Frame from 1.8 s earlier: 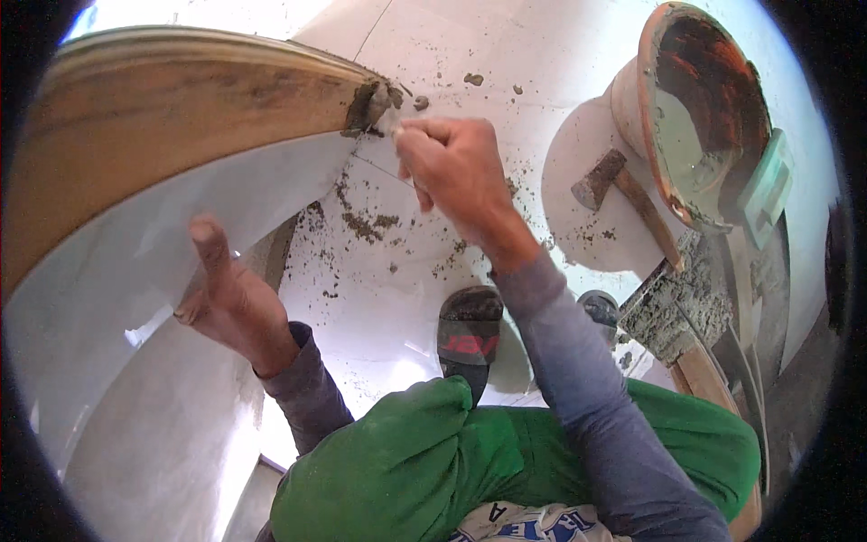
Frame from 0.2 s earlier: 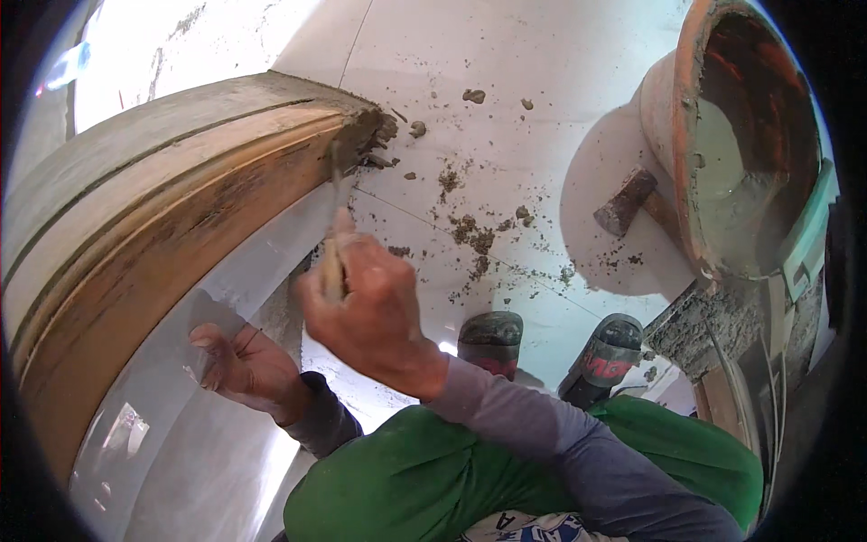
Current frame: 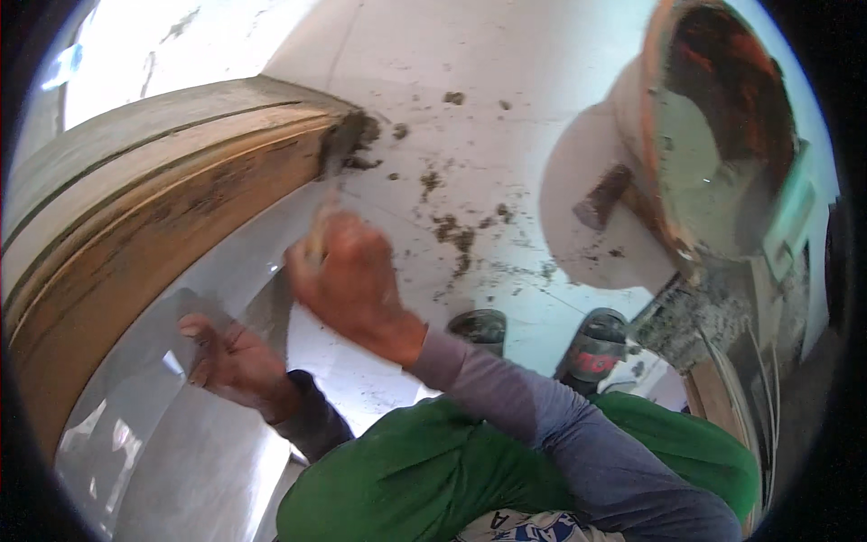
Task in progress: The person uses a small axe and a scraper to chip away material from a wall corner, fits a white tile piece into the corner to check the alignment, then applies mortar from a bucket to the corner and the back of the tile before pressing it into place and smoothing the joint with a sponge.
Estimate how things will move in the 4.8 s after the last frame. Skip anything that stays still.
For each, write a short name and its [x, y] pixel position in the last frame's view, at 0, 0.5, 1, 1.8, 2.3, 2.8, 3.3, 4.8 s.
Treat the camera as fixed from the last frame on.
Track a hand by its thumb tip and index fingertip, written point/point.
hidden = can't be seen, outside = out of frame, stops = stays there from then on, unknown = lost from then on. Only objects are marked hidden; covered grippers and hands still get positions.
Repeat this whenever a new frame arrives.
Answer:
small trowel with wooden handle: [325, 210] hidden [660, 102] stops
green sponge float: [791, 210] [791, 210] [791, 210] [424, 212] [367, 162] [354, 216] [349, 176] [330, 256]
large white tile: [176, 318] [177, 282] [165, 280] [145, 334] [152, 336] [150, 338] [157, 330] [153, 340]
left hand: [179, 331]/[195, 312] [186, 297]/[197, 284] [189, 280]/[192, 269] [196, 303]/[182, 288] [196, 297]/[226, 326] [186, 317]/[219, 325] [184, 320]/[199, 311] [193, 322]/[211, 317]

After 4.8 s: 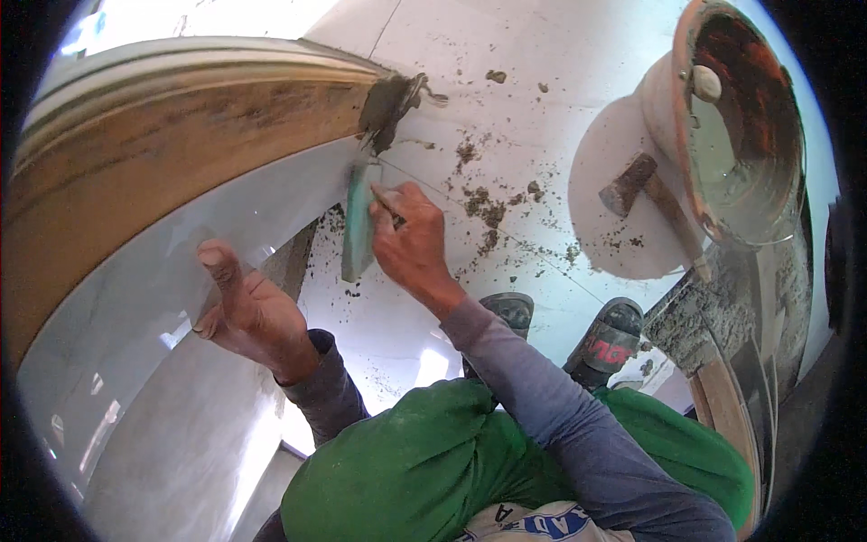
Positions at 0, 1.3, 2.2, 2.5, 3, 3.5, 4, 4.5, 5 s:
green sponge float: [359, 221] [357, 153] [407, 138] [379, 141] [458, 127] [399, 119] [407, 115] [509, 139] [503, 148]
large white tile: [163, 271] [151, 271] [139, 273] [135, 269] [135, 260] [139, 256] [133, 259] [116, 262] [88, 288]
left hand: [213, 255]/[232, 257] [227, 224]/[245, 241] [233, 223]/[210, 222] [234, 227]/[208, 222] [238, 222]/[205, 221] [235, 223]/[206, 221] [239, 215]/[206, 214] [234, 222]/[210, 218] [227, 235]/[209, 224]
right hand: [384, 194]/[383, 175] [387, 139]/[393, 121] [419, 118]/[414, 108] [397, 115]/[390, 102] [476, 102]/[468, 92] [412, 103]/[413, 95] [416, 100]/[417, 90] [565, 115]/[541, 78] [556, 131]/[534, 93]

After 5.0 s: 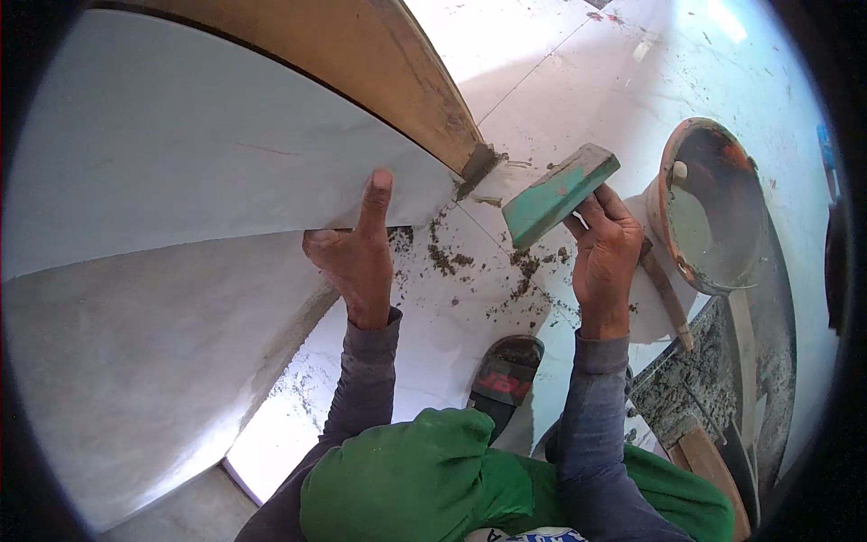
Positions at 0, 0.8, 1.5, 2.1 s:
green sponge float: [558, 196] [484, 187] [493, 216] [438, 244]
large white tile: [230, 149] [277, 156] [302, 164] [313, 172]
right hand: [589, 190]/[580, 171] [501, 180]/[496, 173] [512, 205]/[511, 195] [457, 231]/[458, 219]

